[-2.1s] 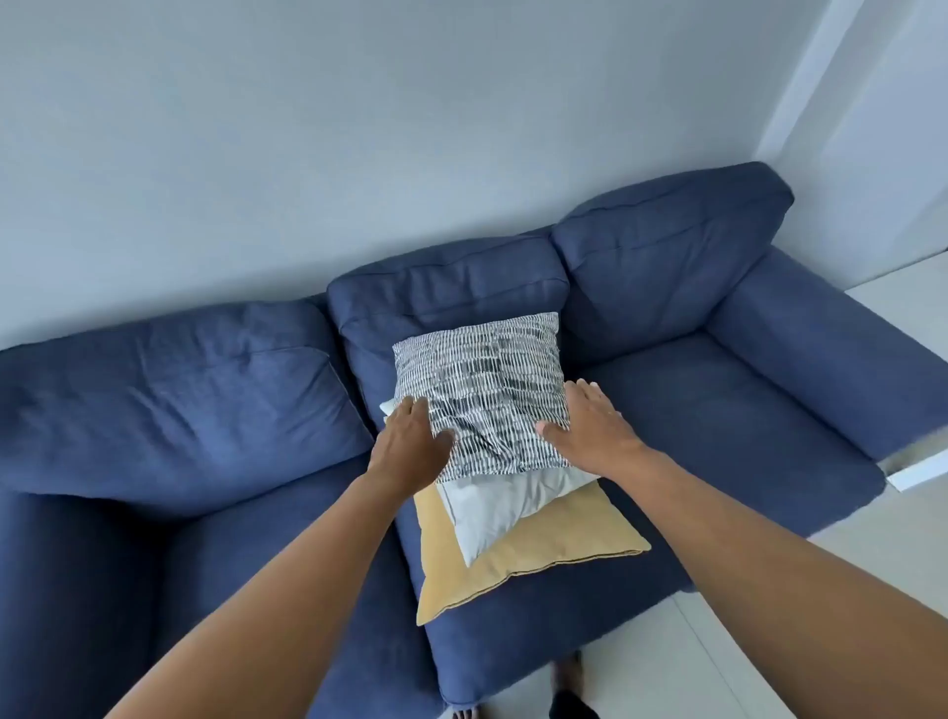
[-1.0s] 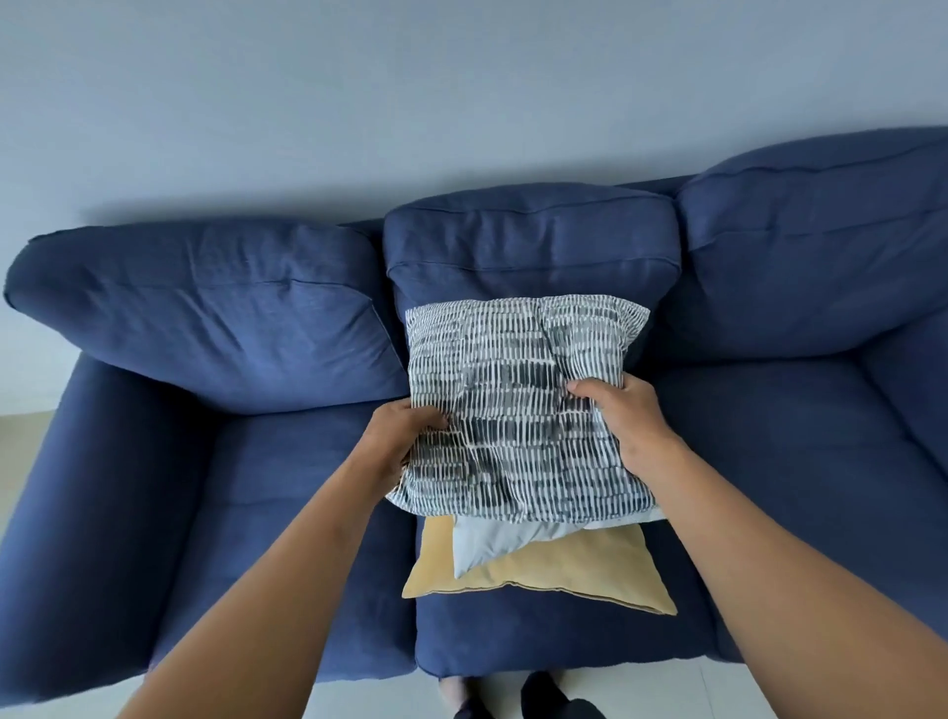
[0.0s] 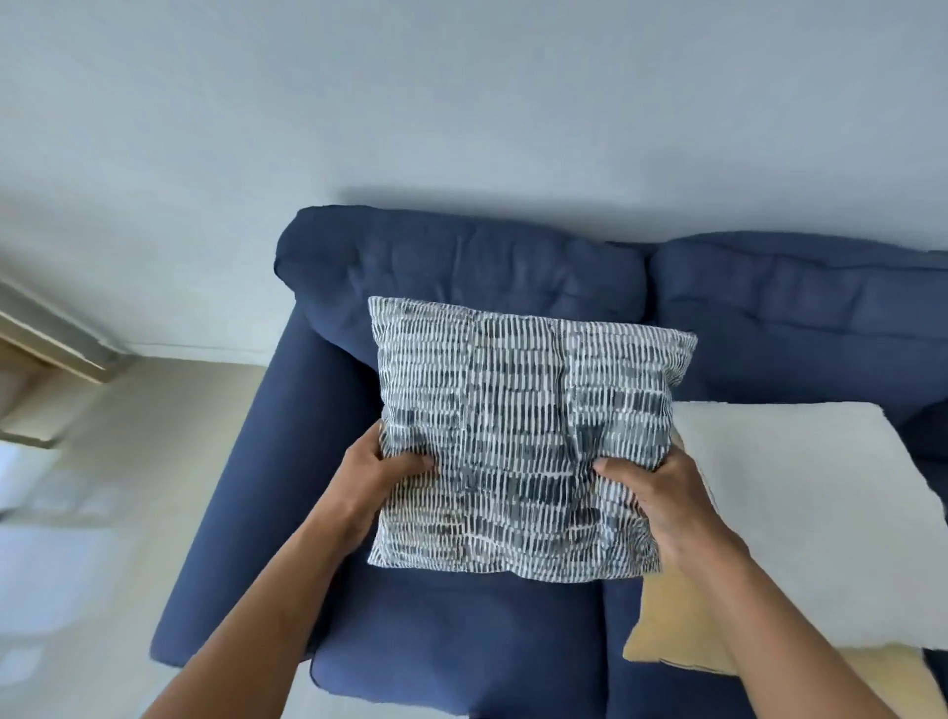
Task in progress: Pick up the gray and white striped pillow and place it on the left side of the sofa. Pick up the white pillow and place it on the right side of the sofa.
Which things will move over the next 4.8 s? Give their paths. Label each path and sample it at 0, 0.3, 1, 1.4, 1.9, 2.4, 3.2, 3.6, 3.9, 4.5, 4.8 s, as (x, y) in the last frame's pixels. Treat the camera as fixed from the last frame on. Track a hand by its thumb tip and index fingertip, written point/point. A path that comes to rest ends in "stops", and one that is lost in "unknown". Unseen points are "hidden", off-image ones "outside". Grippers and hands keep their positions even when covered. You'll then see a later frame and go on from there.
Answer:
gray and white striped pillow: (521, 442) (486, 428) (471, 410) (466, 415) stops
white pillow: (807, 519) (807, 519) (807, 519) (807, 519) (807, 519) (807, 519) (807, 519) (807, 519) (794, 518) outside outside
left hand: (428, 469)/(424, 437) (409, 449)/(400, 422) (430, 435)/(408, 414) (469, 453)/(459, 433) (581, 511)/(558, 455) (696, 561)/(677, 478) (816, 539)/(762, 481) (773, 513)/(738, 494) (781, 512)/(747, 512) outside/(923, 509) outside
right hand: (592, 463)/(600, 435) (539, 445)/(552, 434) (513, 436)/(524, 425) (561, 436)/(585, 420) (695, 551)/(750, 520) (823, 643)/(918, 628) (944, 579)/outside (908, 516)/(935, 507) (919, 495)/(926, 519) outside outside

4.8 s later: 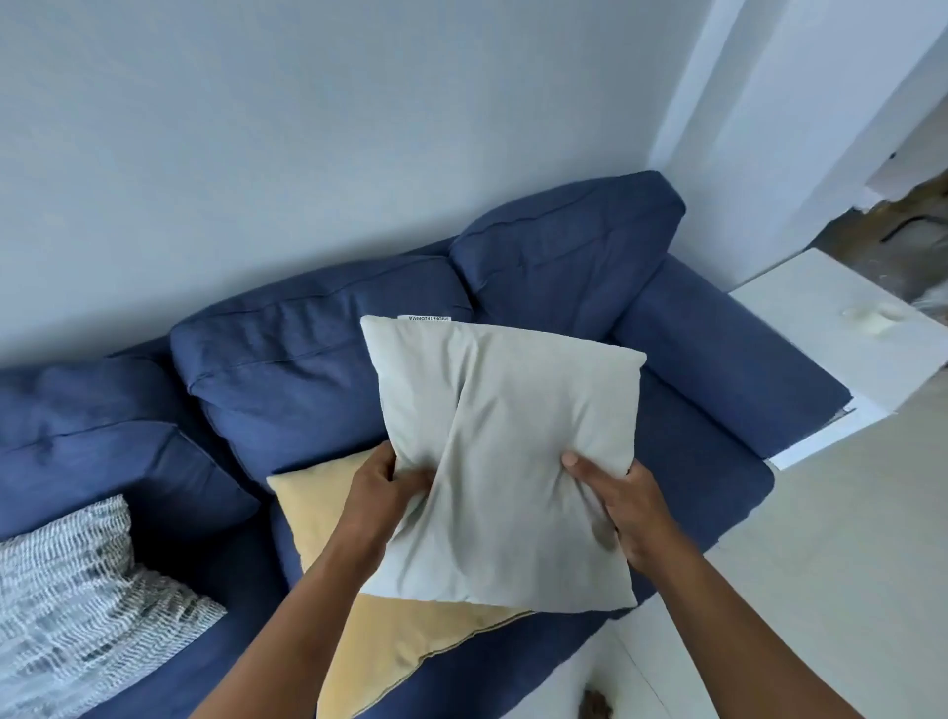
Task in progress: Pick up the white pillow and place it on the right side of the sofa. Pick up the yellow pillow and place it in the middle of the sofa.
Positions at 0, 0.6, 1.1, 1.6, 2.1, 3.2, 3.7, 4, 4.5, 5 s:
white pillow: (504, 463) (725, 417) (710, 355) (656, 329) (604, 324) (581, 337) stops
left hand: (440, 476)/(437, 444) (710, 440)/(687, 398) (707, 360)/(679, 330) (645, 332)/(634, 314) (607, 328)/(595, 327) (632, 368)/(602, 369) (649, 461)/(608, 464) (666, 609)/(611, 615) (580, 649)/(514, 665) (465, 615)/(408, 628)
right hand: (570, 459)/(578, 444) (846, 459)/(873, 438) (812, 365)/(817, 352) (731, 313)/(731, 301) (659, 302)/(658, 288) (659, 323)/(644, 315) (689, 379)/(662, 356) (701, 482)/(657, 439) (606, 553)/(563, 492) (524, 503)/(506, 454)

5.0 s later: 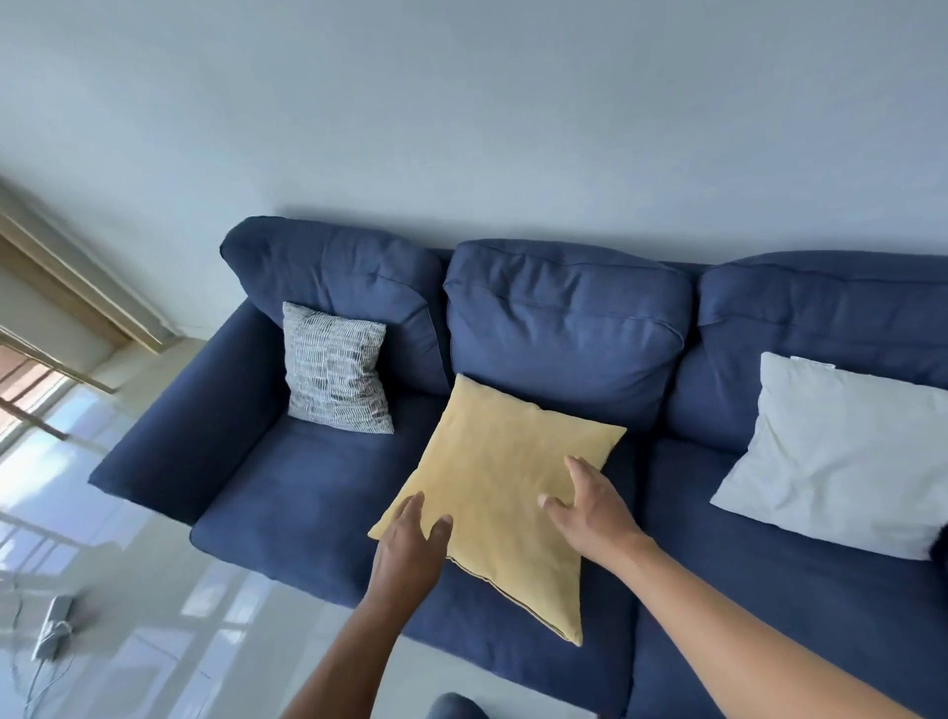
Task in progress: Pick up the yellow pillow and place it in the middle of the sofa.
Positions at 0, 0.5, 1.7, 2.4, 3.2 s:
yellow pillow: (501, 492) (501, 492) (501, 475) (523, 397) (524, 397)
left hand: (444, 512)/(417, 491) (423, 441)/(417, 430) (458, 440)/(454, 448) (450, 424)/(455, 410) (444, 447)/(435, 432)
right hand: (543, 489)/(572, 452) (502, 448)/(542, 432) (545, 443)/(567, 481) (557, 431)/(576, 426) (569, 458)/(590, 455)

